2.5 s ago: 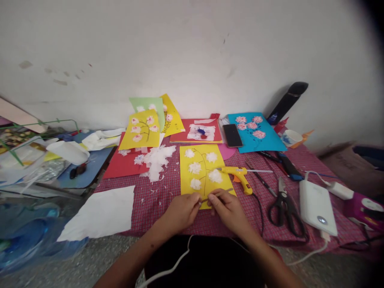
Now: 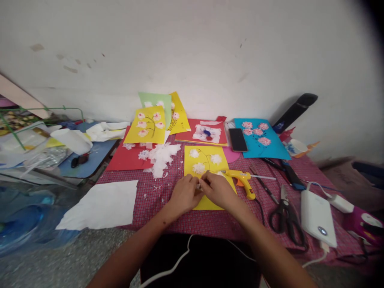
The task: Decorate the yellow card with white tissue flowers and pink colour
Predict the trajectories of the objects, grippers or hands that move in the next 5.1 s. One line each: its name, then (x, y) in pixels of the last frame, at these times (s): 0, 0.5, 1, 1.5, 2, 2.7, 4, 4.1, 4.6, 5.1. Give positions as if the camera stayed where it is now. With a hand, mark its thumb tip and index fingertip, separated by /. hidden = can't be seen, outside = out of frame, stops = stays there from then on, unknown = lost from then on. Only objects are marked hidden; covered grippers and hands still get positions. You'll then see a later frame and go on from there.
thin wooden stick tool: (203, 178) (207, 180) (207, 181) (208, 181) (228, 191) (231, 197) (227, 197) stops
left hand: (202, 192)/(198, 188) (200, 190)/(199, 187) (197, 191)/(198, 188) (198, 186)/(197, 190) (202, 195)/(200, 183) (195, 189)/(199, 181) (190, 188)/(197, 181) (190, 189)/(198, 180) (200, 192)/(207, 183) (200, 193)/(204, 187)
right hand: (201, 181)/(203, 186) (204, 183)/(202, 185) (204, 182)/(204, 184) (204, 181)/(204, 183) (228, 191)/(228, 191) (229, 197)/(226, 197) (224, 198)/(221, 196) stops

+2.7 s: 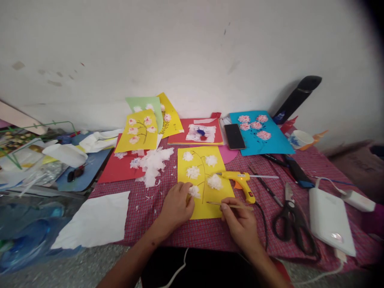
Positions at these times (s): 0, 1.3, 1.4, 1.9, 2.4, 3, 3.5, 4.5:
thin wooden stick tool: (227, 205) (219, 202) (219, 202) (222, 202) (226, 203) (226, 205) (217, 207) (214, 209)
left hand: (189, 197)/(192, 187) (182, 197)/(190, 188) (183, 197)/(192, 187) (194, 201)/(200, 189) (193, 202)/(198, 194) (188, 203)/(192, 190) (192, 211)/(196, 202) (186, 210)/(190, 202)
right hand: (223, 205)/(221, 205) (219, 206)/(216, 203) (220, 207)/(216, 203) (219, 206)/(214, 202) (221, 207)/(216, 203) (219, 209)/(215, 205) (216, 209)/(212, 206) (220, 212)/(216, 207)

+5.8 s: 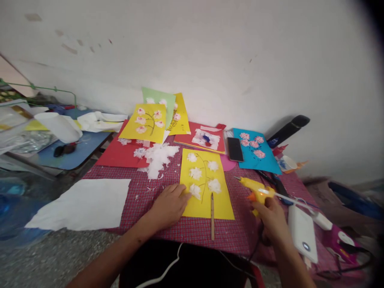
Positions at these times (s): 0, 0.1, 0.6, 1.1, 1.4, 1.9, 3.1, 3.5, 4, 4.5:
yellow hot glue gun: (260, 193) (265, 199) (204, 220) (196, 214) (194, 212) (195, 212) (199, 215) (205, 212) (239, 200) (238, 185)
left hand: (186, 202)/(189, 198) (186, 202)/(190, 198) (184, 195)/(185, 197) (184, 195)/(188, 193) (184, 195)/(190, 191) stops
right hand: (252, 201)/(251, 199) (252, 206)/(250, 206) (209, 230)/(205, 222) (203, 225)/(199, 218) (201, 223)/(199, 221) (201, 221)/(200, 222) (204, 224)/(204, 226) (205, 218)/(204, 223) (236, 204)/(236, 218) (236, 184)/(236, 194)

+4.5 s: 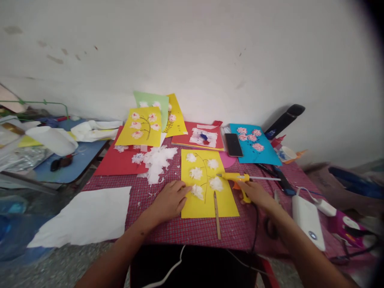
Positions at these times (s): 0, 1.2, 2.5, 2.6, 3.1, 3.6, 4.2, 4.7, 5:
thin wooden stick tool: (217, 215) (227, 217) (225, 214) (224, 215) (192, 185) (161, 172) (163, 174) (169, 181) (169, 179)
small white tissue piece: hidden hidden hidden hidden hidden hidden (153, 177) (160, 185) (160, 183)
left hand: (185, 198)/(193, 191) (147, 184)/(150, 185) (146, 173)/(148, 170) (145, 173)/(147, 175) (148, 177)/(148, 177) (150, 179)/(150, 180) (151, 180)/(150, 182) (158, 186)/(157, 187) (157, 186)/(154, 188)
right hand: (237, 181)/(238, 190) (224, 212)/(221, 215) (222, 216)/(217, 209) (221, 215)/(216, 209) (185, 186)/(181, 183) (160, 175)/(161, 174) (159, 176)/(163, 174) (164, 183)/(166, 180) (166, 179)/(170, 179)

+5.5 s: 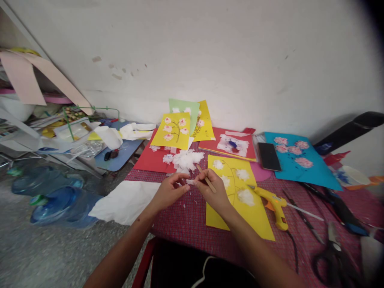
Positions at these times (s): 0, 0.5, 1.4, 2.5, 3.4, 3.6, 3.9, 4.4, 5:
thin wooden stick tool: (207, 179) (236, 220) (243, 236) (245, 234) (217, 186) (217, 186) (216, 186) (215, 187) (219, 186)
small white tissue piece: (190, 182) (207, 200) (215, 221) hidden hidden hidden hidden hidden hidden
left hand: (189, 186)/(189, 178) (209, 201)/(209, 203) (215, 223)/(221, 226) (218, 228)/(224, 224) (216, 199)/(218, 203) (216, 199)/(217, 203) (216, 199)/(218, 204) (212, 201)/(216, 205) (218, 201)/(219, 205)
right hand: (195, 181)/(201, 181) (237, 224)/(226, 213) (234, 233)/(228, 231) (237, 230)/(232, 232) (216, 192)/(219, 196) (215, 192)/(219, 196) (215, 193)/(219, 195) (215, 193)/(218, 196) (218, 192)/(221, 197)

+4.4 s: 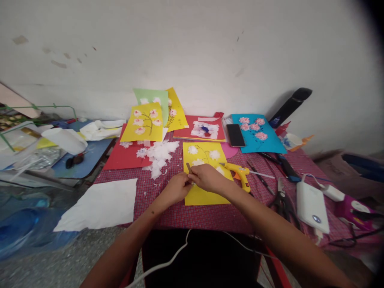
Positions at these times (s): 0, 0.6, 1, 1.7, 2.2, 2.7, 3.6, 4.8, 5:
thin wooden stick tool: (190, 170) (193, 169) (202, 168) (220, 199) (215, 204) (214, 203) (221, 202) (209, 189) (208, 187)
small white tissue piece: (188, 183) (188, 183) (188, 183) (187, 184) (191, 189) (191, 193) (200, 202) hidden hidden
left hand: (189, 184)/(193, 186) (194, 183)/(195, 186) (183, 184)/(192, 179) (182, 184)/(181, 188) (189, 192)/(189, 191) (190, 195)/(194, 193) (196, 205)/(195, 209) (196, 187)/(196, 190) (195, 186)/(196, 190)
right hand: (190, 176)/(193, 178) (192, 174)/(196, 178) (201, 168)/(200, 172) (217, 198)/(214, 199) (208, 202)/(203, 200) (209, 202)/(204, 202) (215, 197)/(213, 200) (205, 188)/(201, 188) (202, 187)/(199, 188)

